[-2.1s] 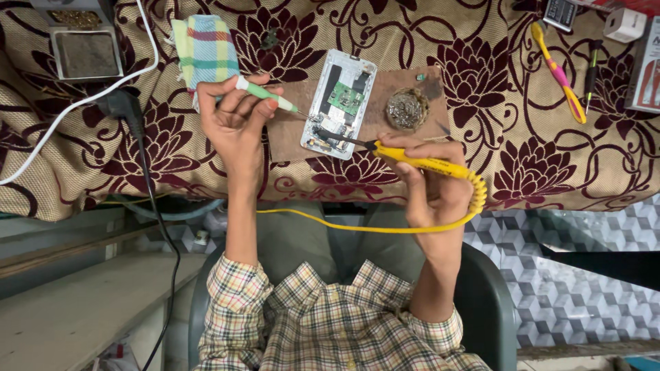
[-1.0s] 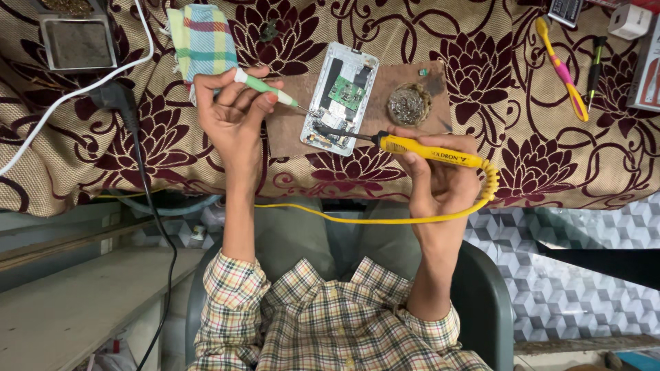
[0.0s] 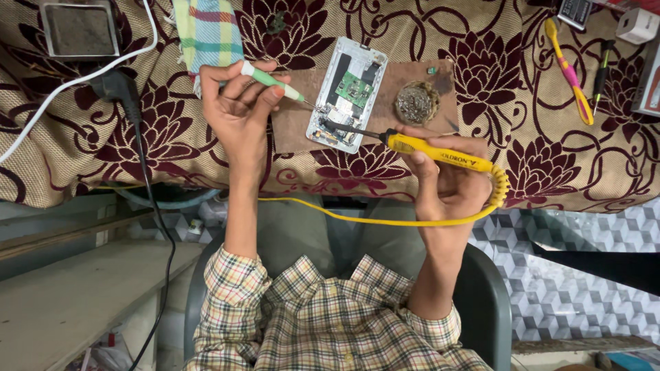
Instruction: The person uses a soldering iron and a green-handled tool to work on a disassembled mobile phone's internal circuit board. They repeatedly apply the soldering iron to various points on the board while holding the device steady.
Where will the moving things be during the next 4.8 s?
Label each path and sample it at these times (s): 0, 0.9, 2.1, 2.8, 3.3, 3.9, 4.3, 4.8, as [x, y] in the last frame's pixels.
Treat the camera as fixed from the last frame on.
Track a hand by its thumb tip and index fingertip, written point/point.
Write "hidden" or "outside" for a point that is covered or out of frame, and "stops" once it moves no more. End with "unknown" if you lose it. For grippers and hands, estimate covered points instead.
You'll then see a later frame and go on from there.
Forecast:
yellow soldering iron: [417, 147] [423, 143] [421, 142] [502, 141] [495, 139] [463, 149] [411, 146] [413, 145]
right hand: [419, 150]/[436, 140] [426, 146]/[441, 134] [425, 147]/[440, 135] [510, 143]/[527, 138] [498, 140]/[512, 141] [473, 153]/[491, 153] [415, 149]/[432, 140] [416, 148]/[432, 139]

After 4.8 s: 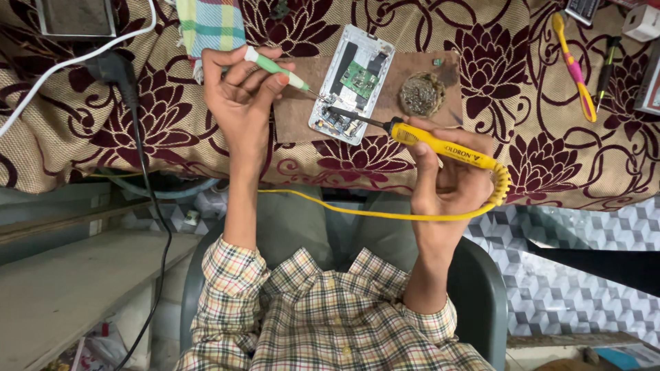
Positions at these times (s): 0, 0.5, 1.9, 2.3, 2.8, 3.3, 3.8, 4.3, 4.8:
yellow soldering iron: [421, 138] [423, 137] [432, 140] [435, 140] [438, 142] [437, 140] [435, 140] [433, 141] [458, 150]
right hand: [423, 142]/[440, 133] [425, 141]/[444, 132] [435, 146]/[450, 134] [438, 145]/[454, 135] [440, 145]/[457, 133] [439, 147]/[455, 135] [438, 144]/[452, 133] [435, 146]/[452, 134] [462, 157]/[480, 155]

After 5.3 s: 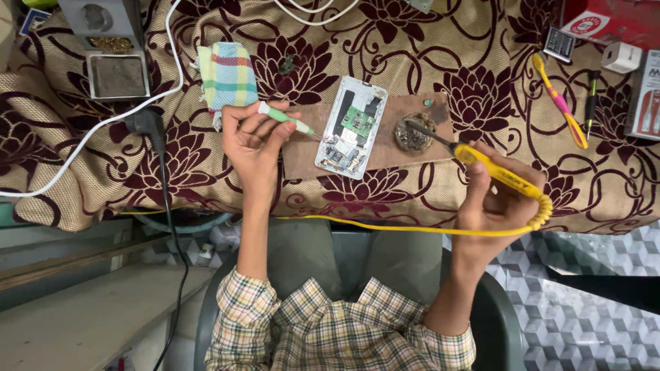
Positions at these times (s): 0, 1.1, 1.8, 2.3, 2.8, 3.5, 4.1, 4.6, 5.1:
yellow soldering iron: [478, 161] [479, 161] [478, 163] [443, 175] [414, 169] [407, 170] [398, 177] stops
right hand: [478, 163]/[497, 162] [481, 159]/[498, 160] [477, 160]/[491, 166] [447, 175]/[465, 176] [417, 171]/[434, 166] [411, 172]/[426, 167] [399, 180]/[415, 175] [395, 180]/[409, 174] [393, 181]/[407, 173]

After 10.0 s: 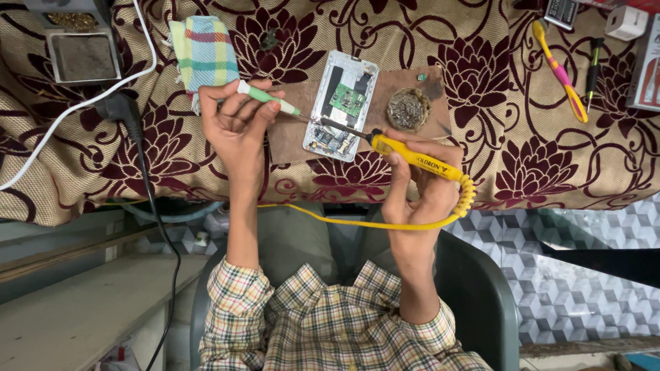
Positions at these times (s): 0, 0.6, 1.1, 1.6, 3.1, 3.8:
yellow soldering iron: [396, 149] [398, 150] [398, 149] [401, 146] [497, 145] [412, 161]
right hand: [398, 154]/[411, 146] [400, 155]/[414, 145] [399, 154]/[413, 144] [402, 152]/[419, 142] [503, 141]/[519, 143] [413, 162]/[430, 159]

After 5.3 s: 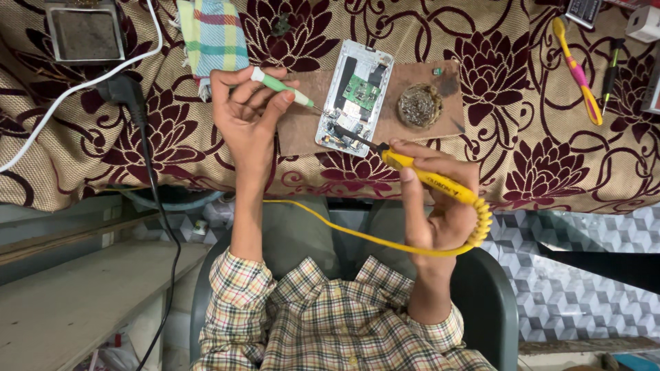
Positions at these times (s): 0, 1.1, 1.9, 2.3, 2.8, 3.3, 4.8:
right hand: [408, 171]/[423, 164] [404, 173]/[420, 166] [397, 173]/[410, 164] stops

